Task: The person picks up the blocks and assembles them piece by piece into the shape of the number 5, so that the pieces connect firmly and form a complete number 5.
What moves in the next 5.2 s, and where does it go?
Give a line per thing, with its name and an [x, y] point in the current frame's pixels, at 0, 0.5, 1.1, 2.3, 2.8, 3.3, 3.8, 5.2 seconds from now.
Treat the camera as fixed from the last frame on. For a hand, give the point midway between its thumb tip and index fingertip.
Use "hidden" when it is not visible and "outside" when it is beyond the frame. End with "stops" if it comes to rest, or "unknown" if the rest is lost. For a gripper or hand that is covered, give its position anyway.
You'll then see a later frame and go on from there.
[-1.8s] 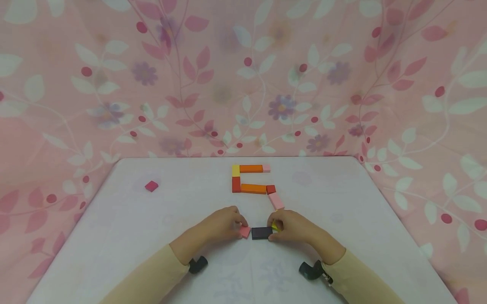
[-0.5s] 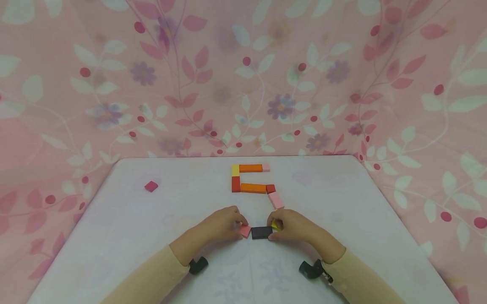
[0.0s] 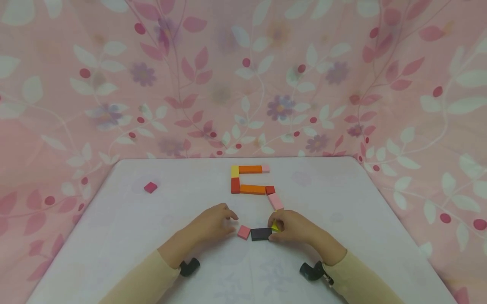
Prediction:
magenta square block: [151, 187] [151, 187] [151, 187] [151, 186] [151, 186] [155, 188] [170, 193] [199, 204]
left hand: [235, 227] [201, 206] [160, 186] [147, 185] [147, 187] [152, 191] [167, 196] [197, 209]

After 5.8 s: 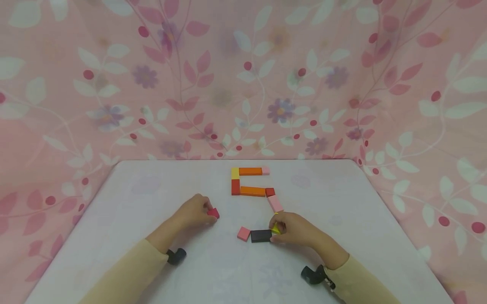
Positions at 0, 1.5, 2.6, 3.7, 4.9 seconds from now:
magenta square block: [213, 214] [233, 221] [235, 223] stops
left hand: [211, 217] [231, 226] [233, 228] [236, 228] [242, 235]

